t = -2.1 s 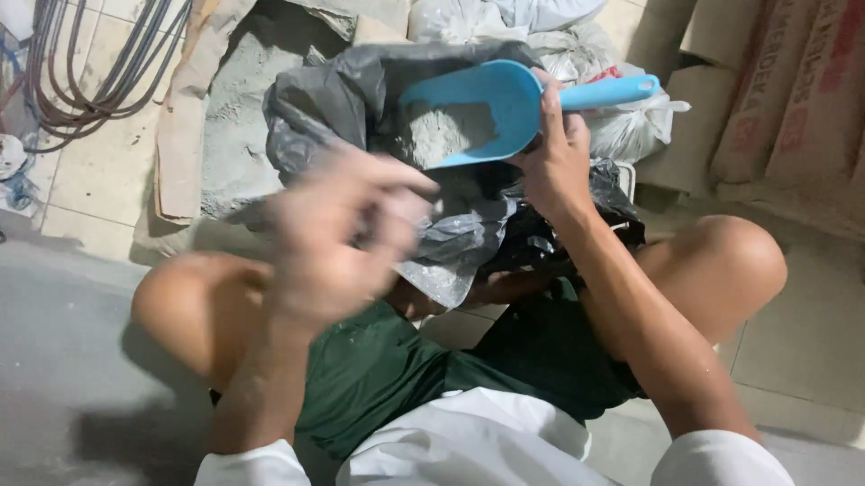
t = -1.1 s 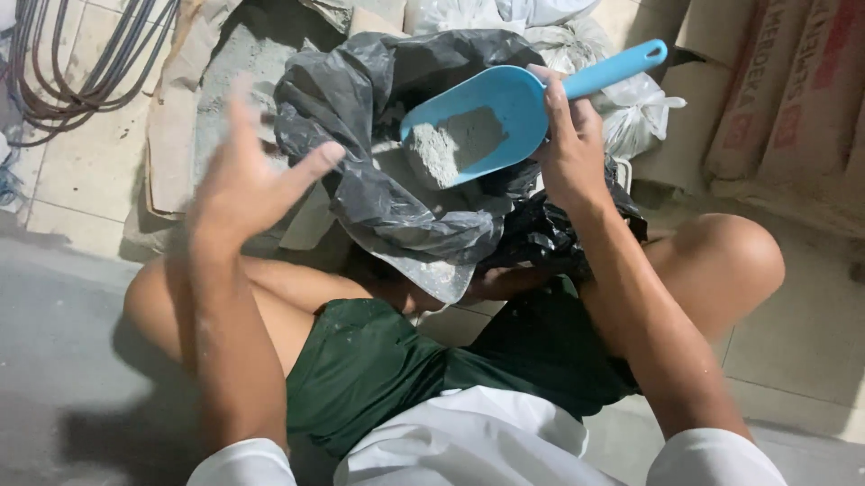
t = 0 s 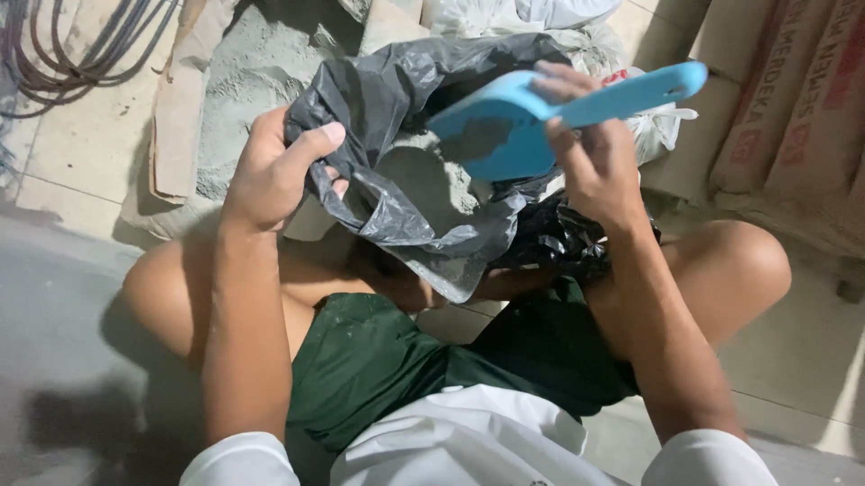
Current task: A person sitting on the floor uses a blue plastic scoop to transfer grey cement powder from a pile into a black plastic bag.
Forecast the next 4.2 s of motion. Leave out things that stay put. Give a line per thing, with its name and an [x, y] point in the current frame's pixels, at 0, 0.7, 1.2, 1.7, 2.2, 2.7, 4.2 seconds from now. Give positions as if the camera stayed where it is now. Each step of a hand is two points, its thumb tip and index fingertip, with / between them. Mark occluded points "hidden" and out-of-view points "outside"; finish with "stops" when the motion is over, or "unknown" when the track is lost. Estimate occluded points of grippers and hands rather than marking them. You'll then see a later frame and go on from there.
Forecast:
blue plastic scoop: [534, 119] [419, 63] [300, 82] [319, 47] [285, 76] [319, 101] hidden
black plastic bag: [419, 155] [501, 113] stops
open paper cement sack: [250, 108] [250, 108] [268, 128] [292, 110] [298, 108] [245, 107] [227, 102]
left hand: [331, 133]/[333, 138] [161, 141]/[174, 129] [205, 122]/[175, 98] [226, 124]/[227, 132] [231, 127]/[231, 130] [189, 114]/[193, 122] [195, 116]/[218, 100]
right hand: [552, 126]/[537, 86] [490, 142]/[498, 80] [307, 85]/[318, 58] [336, 50]/[347, 31] [296, 63]/[302, 60] [348, 63]/[340, 69] unknown

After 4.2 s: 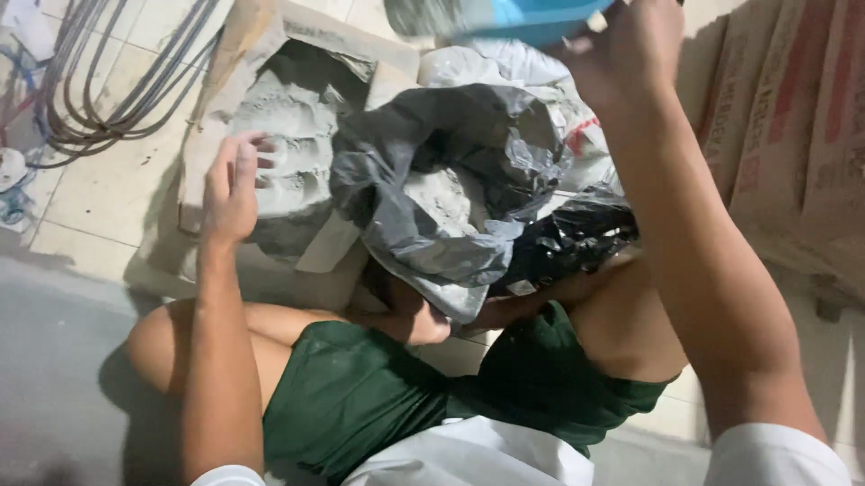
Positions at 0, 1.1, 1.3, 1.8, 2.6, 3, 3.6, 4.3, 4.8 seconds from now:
blue plastic scoop: hidden [532, 138] [499, 159] [465, 187] [508, 176] [577, 74] [255, 157] [302, 183] [309, 171]
black plastic bag: [450, 186] [451, 184] [442, 174] [452, 170] [442, 172] [440, 162] stops
open paper cement sack: [291, 149] [291, 149] [291, 149] [291, 149] [291, 149] [291, 149] [283, 155] [274, 148] [269, 149]
left hand: [245, 148]/[263, 135] [382, 123]/[392, 63] [372, 118]/[379, 62] [375, 130]/[379, 126] [355, 119]/[369, 101] [268, 134]/[297, 114] [201, 152]/[179, 141] [206, 142]/[211, 151] [192, 146]/[195, 154]

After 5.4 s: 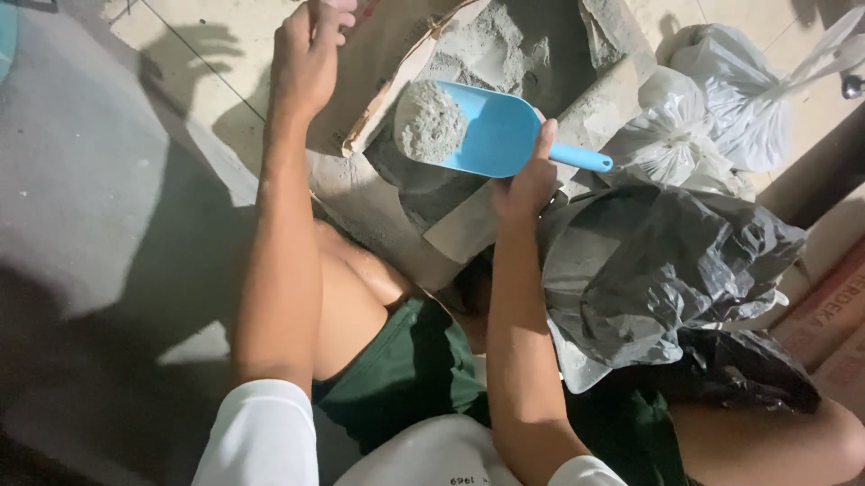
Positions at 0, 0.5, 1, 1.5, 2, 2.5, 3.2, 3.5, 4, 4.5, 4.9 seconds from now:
blue plastic scoop: [489, 132] [515, 75] [660, 203] [790, 316] [737, 313] [704, 298] [738, 295] [718, 309] [708, 314] [786, 361] [831, 249]
black plastic bag: [669, 270] [669, 270] [669, 270] [642, 292] [684, 309] [697, 324] [606, 249] [616, 255] [669, 293] [654, 292] [700, 286]
left hand: [327, 5]/[353, 10] [322, 38]/[353, 42] [438, 66]/[443, 56] [640, 260]/[651, 148] [669, 260]/[719, 220] [657, 292]/[761, 210] [608, 371]/[614, 331] [622, 386]/[613, 378] [641, 247]/[654, 173] [629, 268]/[619, 232] [493, 121]/[499, 91]
right hand: [554, 127]/[531, 115] [622, 92]/[565, 66] unknown

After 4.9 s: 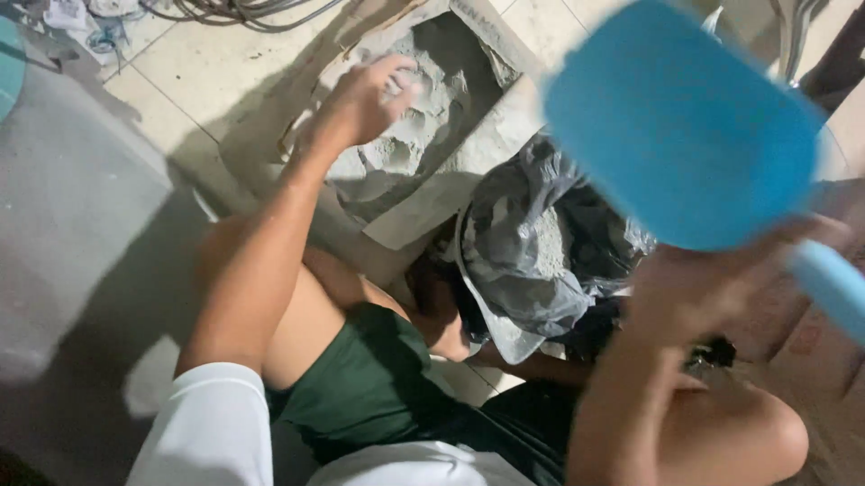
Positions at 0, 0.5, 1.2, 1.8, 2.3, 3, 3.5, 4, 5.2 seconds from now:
blue plastic scoop: [689, 135] [452, 121] [446, 42] [403, 135] [437, 140] [463, 99] outside hidden [650, 194]
open paper cement sack: [406, 135] [413, 127] [425, 106] [423, 102] stops
left hand: [411, 92]/[414, 68] [359, 79]/[352, 50] [366, 61]/[363, 62] [362, 61]/[358, 60] [351, 44]/[353, 43] [303, 30]/[311, 30] [292, 35]/[302, 34] [386, 27]/[393, 13] [583, 123]/[599, 102]
right hand: [759, 233]/[785, 218] [467, 121]/[493, 101] [454, 38]/[470, 22] [414, 122]/[410, 111] [474, 115]/[463, 130] [519, 70]/[500, 84] outside unknown

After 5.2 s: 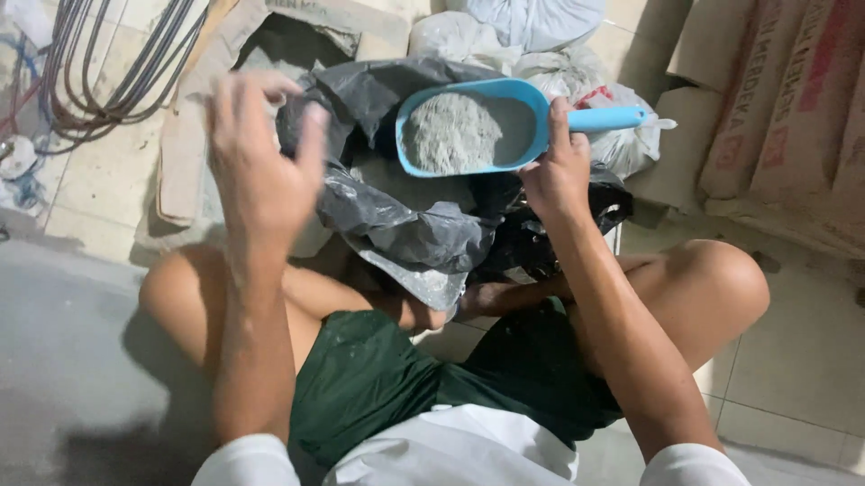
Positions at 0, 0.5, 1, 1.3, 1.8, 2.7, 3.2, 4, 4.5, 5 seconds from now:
blue plastic scoop: [500, 126] [506, 121] [504, 129] [501, 136] [467, 151] [503, 143] [500, 153] [518, 121] [514, 134] [383, 57]
black plastic bag: [406, 169] [397, 165] [404, 162] [408, 168] [397, 165] [428, 189] [451, 152] [430, 151] [428, 158] [530, 126]
left hand: [325, 124]/[311, 103] [452, 246]/[441, 250] [366, 162]/[292, 107] [342, 182]/[325, 184] [298, 169]/[307, 160] [410, 76]/[389, 4] [474, 37]/[480, 27] [341, 166]/[337, 167] [304, 179]/[307, 184] [208, 130]/[196, 120]
right hand: [566, 105]/[545, 104] [571, 99]/[551, 107] [556, 102]/[529, 99] [555, 104]/[530, 99] [510, 116]/[491, 109] [547, 113]/[531, 110] [537, 119]/[522, 119] [574, 85]/[559, 87] [534, 142]/[538, 105] [452, 115]/[459, 79]

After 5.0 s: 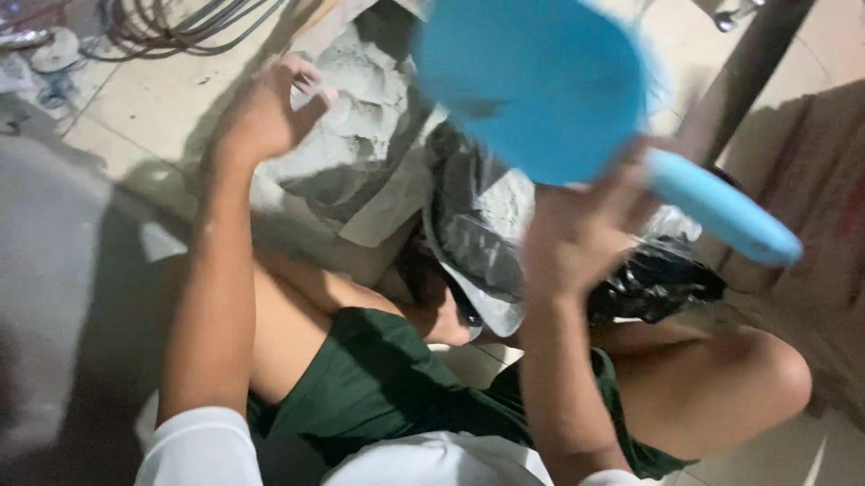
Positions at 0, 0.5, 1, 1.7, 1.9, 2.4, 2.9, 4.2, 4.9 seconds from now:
blue plastic scoop: [554, 94] [405, 105] [401, 38] [394, 53] [390, 92] [377, 138] [362, 153] [395, 119] [479, 26]
open paper cement sack: [345, 128] [373, 148] [375, 131] [361, 136] [364, 137] [361, 146] [366, 141] [379, 151] [379, 151]
left hand: [326, 94]/[314, 81] [297, 119]/[280, 99] [287, 106]/[284, 120] [276, 99]/[272, 110] [279, 102]/[274, 112] [276, 101]/[273, 112] [277, 107]/[275, 116] [246, 92]/[272, 103] [404, 91]/[406, 77]
right hand: [585, 164]/[637, 142] [419, 106]/[437, 90] [406, 44]/[422, 28] [390, 62]/[405, 49] [389, 107]/[395, 80] [370, 135]/[373, 122] [361, 157]/[363, 137] [448, 108]/[433, 114] outside

